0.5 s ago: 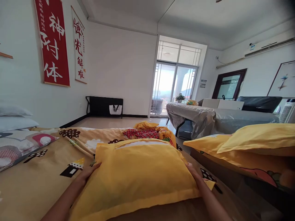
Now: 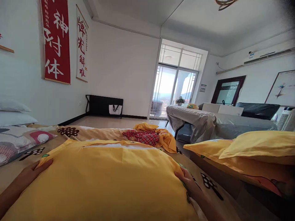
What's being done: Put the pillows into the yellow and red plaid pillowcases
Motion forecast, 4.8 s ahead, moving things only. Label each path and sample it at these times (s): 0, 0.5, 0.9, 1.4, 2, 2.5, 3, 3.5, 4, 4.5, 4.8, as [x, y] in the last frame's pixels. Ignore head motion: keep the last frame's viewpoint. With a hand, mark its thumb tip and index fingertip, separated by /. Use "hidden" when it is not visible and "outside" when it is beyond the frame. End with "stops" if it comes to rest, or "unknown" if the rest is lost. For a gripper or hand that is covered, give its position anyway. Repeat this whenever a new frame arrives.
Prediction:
yellow pillowcase with "Hi" print: [111, 181] [101, 189] [82, 187] [91, 164] [103, 156] [105, 160] [105, 162] [103, 157] [104, 157] [103, 156] [100, 157]
white pillow: [115, 146] [107, 159] [84, 170] [86, 174] [98, 164] [96, 178] [96, 178] [96, 175] [102, 168] [96, 177] [91, 179]
right hand: [174, 172]/[168, 169] [146, 158]/[144, 154] [116, 176]/[115, 159] [125, 168]/[122, 159] [142, 157]/[138, 158] unknown

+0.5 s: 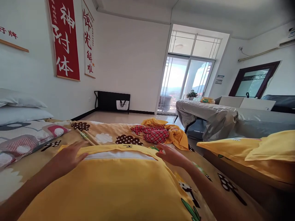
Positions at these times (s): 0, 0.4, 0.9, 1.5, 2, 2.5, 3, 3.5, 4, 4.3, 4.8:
yellow pillowcase with "Hi" print: [113, 184] [94, 180] [102, 158] [112, 151] [115, 155] [115, 157] [113, 153] [114, 153] [113, 152] [110, 153] [104, 157]
white pillow: [118, 155] [96, 164] [98, 168] [108, 158] [107, 172] [108, 172] [107, 170] [113, 164] [107, 171] [102, 173] [103, 176]
left hand: [91, 149]/[90, 143] [128, 156]/[128, 150] [126, 163]/[128, 155] [156, 152]/[155, 150] [158, 166]/[155, 159] [160, 172]/[159, 161] [144, 158]/[147, 161] [150, 153]/[153, 155] [148, 167]/[151, 167] [149, 158]/[151, 154] [150, 160]/[152, 154]
right hand: [157, 155]/[155, 151] [126, 171]/[125, 154] [135, 165]/[132, 155] [152, 154]/[148, 154] unknown

